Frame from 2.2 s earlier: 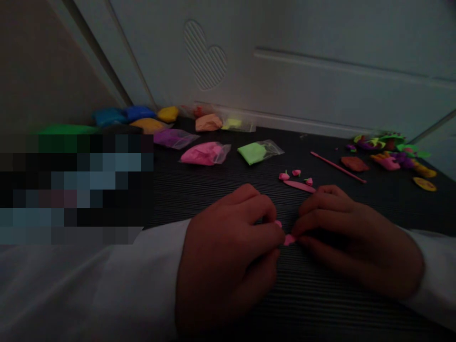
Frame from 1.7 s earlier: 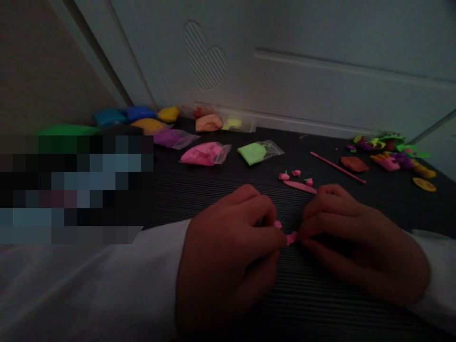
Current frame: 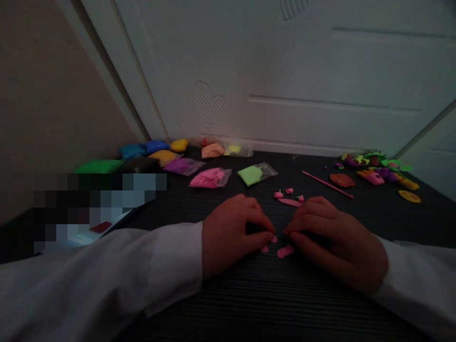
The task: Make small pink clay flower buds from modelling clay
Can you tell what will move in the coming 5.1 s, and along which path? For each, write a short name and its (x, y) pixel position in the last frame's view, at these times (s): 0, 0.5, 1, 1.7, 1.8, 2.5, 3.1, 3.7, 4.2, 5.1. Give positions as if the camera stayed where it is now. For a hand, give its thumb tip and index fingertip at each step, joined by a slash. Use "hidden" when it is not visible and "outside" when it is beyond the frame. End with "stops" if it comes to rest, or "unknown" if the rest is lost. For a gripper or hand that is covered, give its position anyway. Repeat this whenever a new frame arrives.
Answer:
pink plastic clay knife: (291, 202) (291, 202) (291, 202) (292, 207) (292, 209) (293, 217) (290, 236) (291, 235) (289, 232) (289, 222)
small pink clay disc: (274, 239) (274, 239) (274, 239) (274, 239) (274, 239) (274, 239) (274, 239) (274, 240) (273, 238) (273, 227)
left hand: (272, 237)/(276, 238) (274, 239)/(276, 239) (271, 230)/(273, 228) (268, 232)/(271, 233) (269, 233)/(272, 234) (269, 233)/(271, 235) (268, 241)/(277, 239) (268, 242)/(277, 239) (268, 242)/(277, 240) (269, 231)/(274, 229)
right hand: (298, 237)/(286, 241) (297, 238)/(286, 242) (290, 230)/(282, 231) (308, 215)/(297, 212) (309, 220)/(297, 216) (313, 224)/(299, 218) (311, 242)/(295, 237) (310, 241)/(295, 236) (310, 238)/(294, 234) (312, 229)/(296, 221)

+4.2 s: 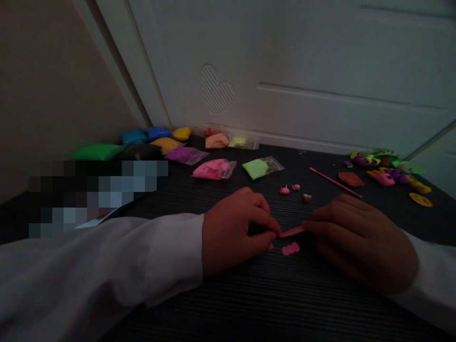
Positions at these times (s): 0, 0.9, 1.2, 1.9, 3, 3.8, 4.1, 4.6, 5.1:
pink plastic clay knife: (297, 230) (298, 219) (296, 212) (302, 216) stops
small pink clay disc: (279, 235) (279, 224) (278, 218) (297, 248) (304, 244) (300, 243) (299, 244) stops
left hand: (273, 239)/(283, 237) (276, 227)/(281, 226) (274, 221)/(279, 219) (298, 268)/(310, 273) (281, 265)/(282, 261) (289, 277)/(295, 253) (291, 279)/(300, 252) (288, 268)/(296, 251) (274, 240)/(276, 246)
right hand: (318, 237)/(301, 232) (320, 228)/(305, 219) (317, 221)/(299, 212) (312, 258)/(309, 268) (315, 242)/(311, 247) (309, 242)/(305, 248) (309, 242)/(304, 247) (317, 237)/(308, 242) (318, 253)/(299, 252)

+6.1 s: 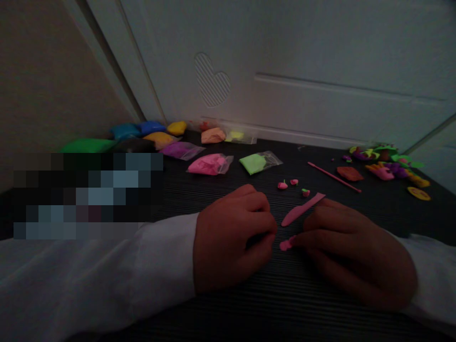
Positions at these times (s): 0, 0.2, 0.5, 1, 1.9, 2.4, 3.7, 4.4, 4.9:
right hand: (316, 252)/(297, 254) (313, 250)/(295, 252) (306, 249)/(290, 245) (302, 243)/(290, 244) (305, 245)/(291, 246) (304, 245)/(290, 246) stops

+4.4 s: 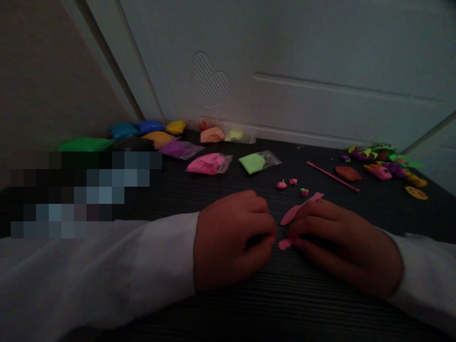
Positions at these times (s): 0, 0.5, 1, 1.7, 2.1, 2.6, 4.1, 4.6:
pink plastic clay knife: (299, 208) (299, 208) (299, 208) (299, 208) (299, 208) (299, 208) (284, 243) (287, 240)
left hand: (271, 240)/(274, 246) (272, 239)/(275, 245) (271, 240)/(274, 246) (271, 239)/(274, 246) (269, 238)/(274, 244) (268, 234)/(275, 237) (269, 236)/(273, 229) (268, 235)/(272, 230)
right hand: (303, 242)/(287, 243) (303, 242)/(287, 243) (303, 242)/(287, 243) (304, 239)/(288, 238) (308, 237)/(291, 238) (316, 246)/(293, 248) (301, 249)/(289, 247) (304, 251)/(293, 245)

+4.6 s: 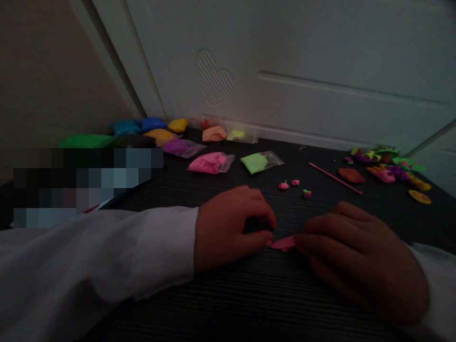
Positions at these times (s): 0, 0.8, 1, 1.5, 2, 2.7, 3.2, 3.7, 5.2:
pink plastic clay knife: (290, 242) (291, 239) (292, 240) (292, 238) (290, 238) (290, 238) (291, 237) (292, 236) (294, 212)
small pink clay disc: (269, 243) (269, 243) (269, 243) (269, 243) (269, 243) (269, 243) hidden hidden (277, 229)
left hand: (270, 236)/(274, 231) (269, 235)/(274, 232) (269, 236)/(273, 231) (270, 236)/(275, 232) (267, 235)/(277, 236) (266, 238)/(277, 237) (269, 238)/(278, 238) (266, 237)/(280, 236) (276, 229)/(277, 227)
right hand: (307, 253)/(295, 247) (307, 250)/(293, 241) (309, 251)/(296, 242) (308, 249)/(294, 240) (307, 247)/(292, 239) (305, 246)/(290, 238) (306, 247)/(293, 238) (308, 246)/(294, 235) (306, 224)/(295, 218)

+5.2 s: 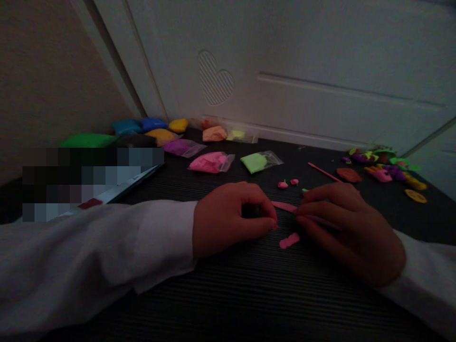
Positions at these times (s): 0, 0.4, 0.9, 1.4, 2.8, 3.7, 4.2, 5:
small pink clay disc: (276, 226) (286, 229) (289, 230) (302, 234) stops
left hand: (275, 225)/(276, 224) (283, 228)/(284, 228) (283, 224)/(285, 223) (280, 220)/(281, 223) (278, 225)/(281, 230) (289, 260)/(301, 244) (291, 267)/(304, 241) (268, 229)/(286, 237)
right hand: (304, 221)/(294, 216) (296, 237)/(290, 230) (303, 233)/(296, 234) (307, 237)/(308, 242) (310, 233)/(308, 237) (307, 235)/(305, 240) (316, 232)/(308, 236) (319, 243)/(303, 244)

